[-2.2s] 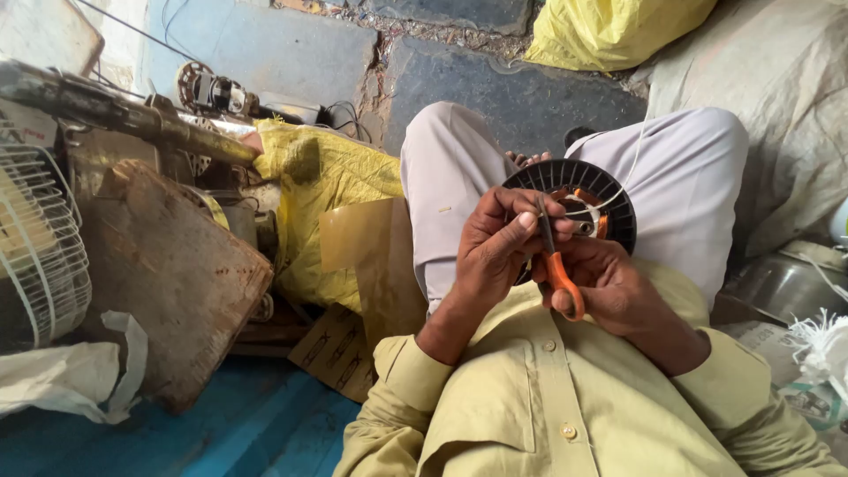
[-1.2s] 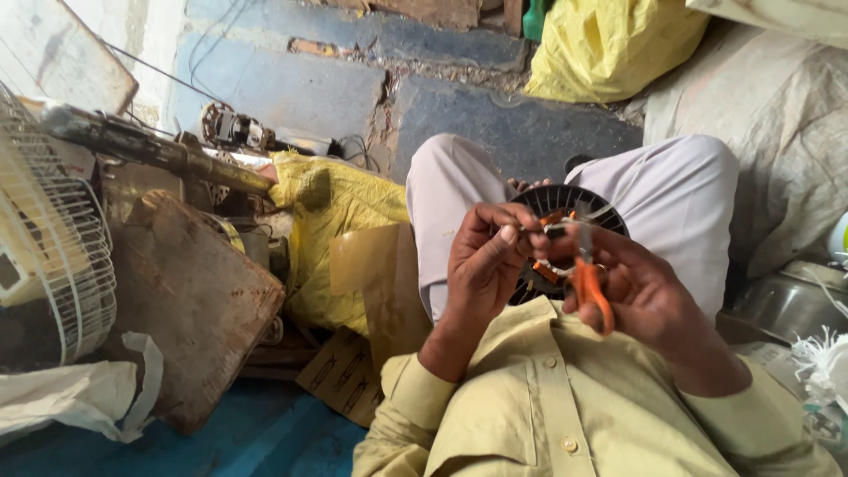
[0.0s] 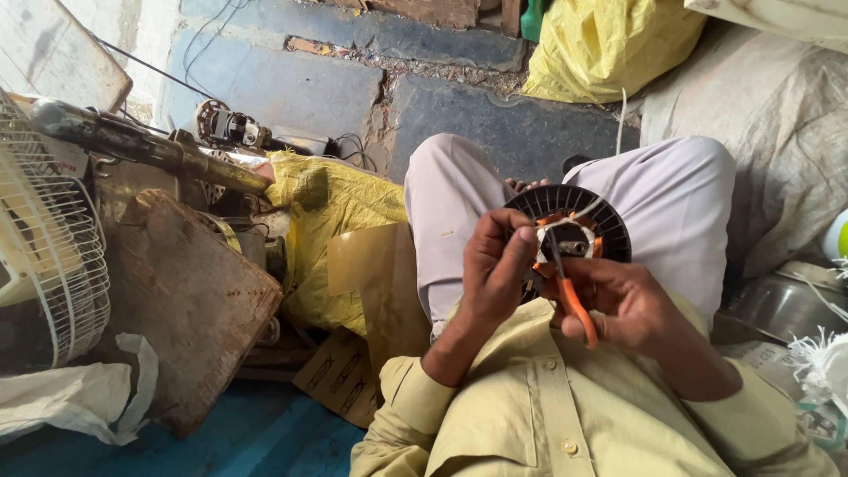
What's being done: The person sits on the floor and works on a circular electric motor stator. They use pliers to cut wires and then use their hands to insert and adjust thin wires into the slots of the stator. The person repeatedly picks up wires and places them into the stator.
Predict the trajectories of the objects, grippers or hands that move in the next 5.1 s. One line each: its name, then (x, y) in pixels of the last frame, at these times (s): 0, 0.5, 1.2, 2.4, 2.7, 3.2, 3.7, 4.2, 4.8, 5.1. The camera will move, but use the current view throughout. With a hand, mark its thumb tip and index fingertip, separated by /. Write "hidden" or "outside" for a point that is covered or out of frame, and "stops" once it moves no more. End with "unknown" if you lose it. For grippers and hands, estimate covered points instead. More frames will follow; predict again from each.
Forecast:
orange-handled scissors: (563, 284) (553, 281) (554, 274) (568, 277) (593, 258) (595, 246) (569, 279) (560, 282) stops
long thin white wire sleeve: (596, 203) (588, 202) (603, 221) (583, 206) (617, 226) (635, 209) (616, 222) (579, 207) (668, 251) (684, 246)
left hand: (525, 232)/(527, 225) (528, 238)/(531, 233) (524, 231)/(530, 229) (510, 218)/(515, 215) (522, 235)/(527, 230) (544, 243)/(548, 237) (537, 240)/(541, 239) (542, 238)/(538, 231) stops
right hand: (570, 327)/(545, 269) (559, 321)/(533, 273) (573, 314)/(540, 276) (576, 323)/(547, 267) (584, 296)/(578, 231) (584, 288)/(583, 224) (575, 321)/(556, 256) (564, 322)/(542, 266) (569, 319)/(550, 273) (564, 317)/(546, 275)

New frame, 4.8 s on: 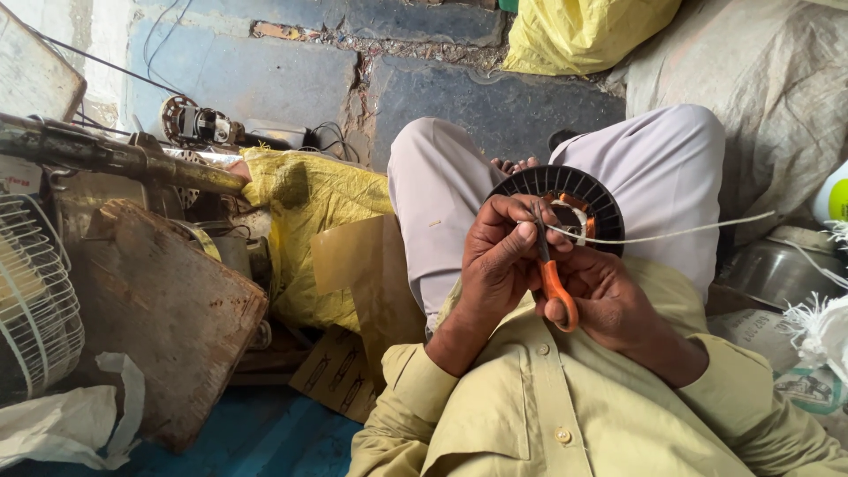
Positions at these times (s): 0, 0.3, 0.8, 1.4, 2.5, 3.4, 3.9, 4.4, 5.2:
orange-handled scissors: (547, 266) (548, 265) (561, 269) (557, 265) (574, 247) (664, 247) (657, 285) (684, 272) (684, 272)
long thin white wire sleeve: (660, 237) (675, 230) (639, 292) (643, 248) (661, 219) hidden hidden hidden hidden
left hand: (524, 225)/(525, 220) (524, 223)/(525, 219) (542, 230)/(539, 228) (498, 220)/(497, 218) (432, 230)/(442, 226) (329, 204)/(326, 203) (543, 249)/(542, 226) (564, 271)/(555, 248) (540, 240)/(543, 232)
right hand: (560, 308)/(538, 261) (554, 306)/(534, 263) (566, 310)/(549, 264) (557, 302)/(549, 233) (577, 287)/(572, 223) (662, 267)/(677, 264) (669, 308)/(669, 298) (581, 270)/(583, 258) (575, 241)/(578, 223)

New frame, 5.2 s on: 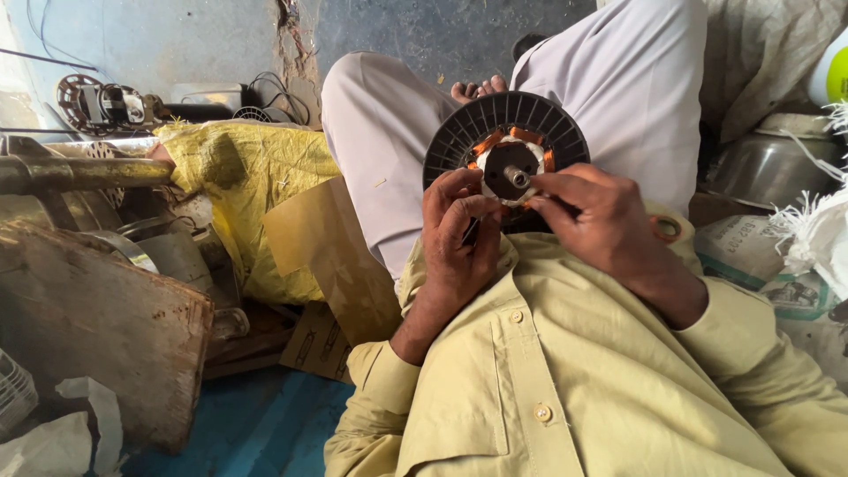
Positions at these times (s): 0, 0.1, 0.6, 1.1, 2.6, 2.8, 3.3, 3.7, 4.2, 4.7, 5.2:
left hand: (495, 210)/(494, 204) (497, 208)/(496, 202) (534, 197)/(529, 181) (509, 193)/(498, 184) (556, 205)/(552, 198) stops
right hand: (535, 204)/(535, 183) (531, 202)/(531, 184) (557, 187)/(560, 178) (564, 190)/(568, 183) (586, 175)/(583, 166) (584, 178)/(581, 168) (574, 190)/(571, 178) (577, 183)/(571, 186) (579, 184)/(573, 176) (574, 189)/(569, 183) (574, 191)/(567, 186)

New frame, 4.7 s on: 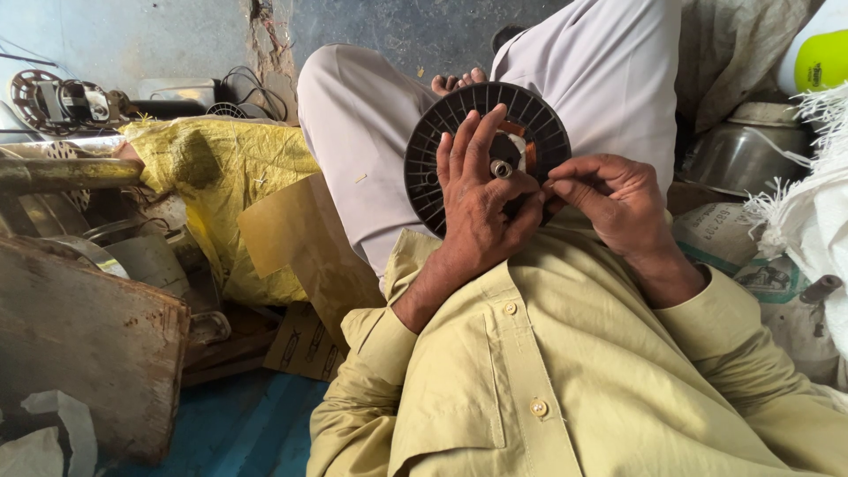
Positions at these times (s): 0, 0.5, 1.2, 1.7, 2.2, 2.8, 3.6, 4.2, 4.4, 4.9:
round black motor stator with copper coils: (488, 159) (487, 160) (488, 160) (490, 169) (489, 183) (492, 185) (497, 180) stops
left hand: (541, 201)/(534, 194) (539, 201)/(534, 194) (540, 196)/(534, 185) (533, 200)/(528, 195) (529, 220)/(530, 206) (532, 227)/(528, 203) (245, 194)/(250, 191) (264, 209)/(265, 203) (265, 209)/(268, 205) (258, 213)/(253, 205)
right hand: (559, 183)/(554, 177) (559, 185)/(552, 180) (560, 188)/(559, 170) (560, 192)/(560, 180) (559, 194)/(562, 187) (549, 198)/(550, 193) (586, 169)/(598, 166) (571, 173)/(580, 169) (571, 171)/(580, 166) (564, 182)/(574, 176)

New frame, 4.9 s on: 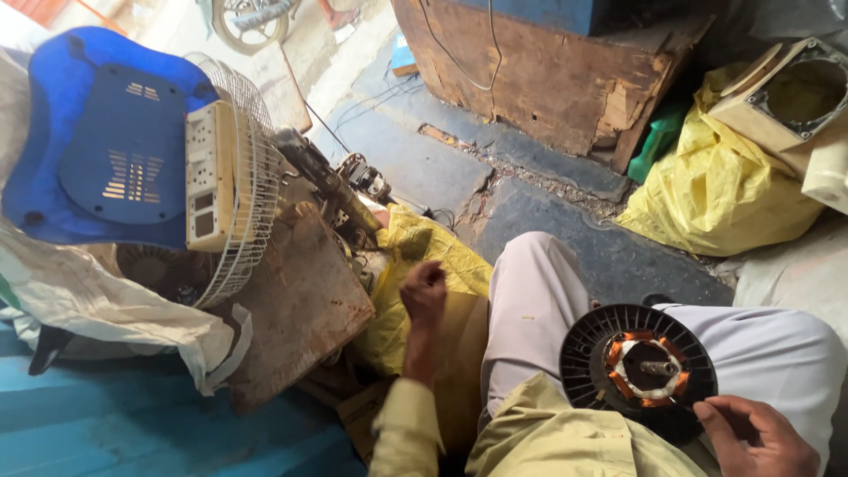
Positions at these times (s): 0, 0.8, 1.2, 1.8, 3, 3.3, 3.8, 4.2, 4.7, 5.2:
left hand: (443, 271)/(443, 264) (665, 420)/(666, 399) (667, 416)/(670, 397) (673, 413)/(674, 392) (657, 400)/(665, 382) (667, 409)/(667, 389) (673, 406)/(667, 398) (665, 382)/(672, 364) (640, 389)/(631, 374) (638, 414)/(643, 390)
right hand: (702, 403)/(713, 405) (682, 420)/(687, 410) (681, 417)/(689, 408) (687, 413)/(691, 405) (679, 401)/(678, 379) (675, 402)/(675, 377) (668, 398)/(671, 376) (665, 409)/(667, 389) (663, 412)/(663, 390) (657, 408)/(657, 388)

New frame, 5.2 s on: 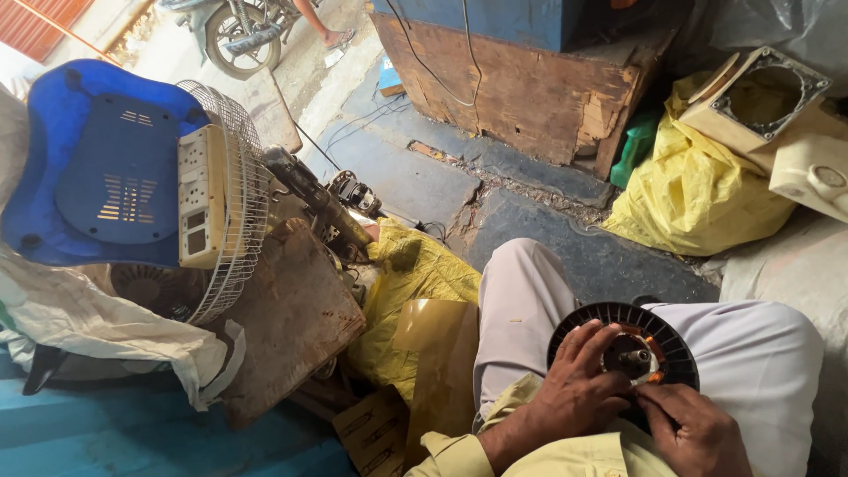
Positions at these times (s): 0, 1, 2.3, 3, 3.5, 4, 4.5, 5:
round black motor stator with copper coils: (623, 366) (630, 345) (636, 343) (640, 340) (642, 342) (643, 345) (631, 350) (621, 363)
left hand: (625, 409)/(628, 385) (586, 369)/(598, 360) (631, 382)/(632, 375) (606, 362)/(613, 347) (609, 361)/(618, 353) (602, 340)/(605, 335) (620, 394)/(631, 365) (626, 397)/(627, 383)
right hand: (642, 403)/(642, 383) (706, 411)/(699, 397) (662, 401)/(668, 398) (631, 375)/(634, 358) (628, 373)/(626, 354) (636, 373)/(640, 368) (655, 385)/(661, 376) (649, 395)/(649, 385)

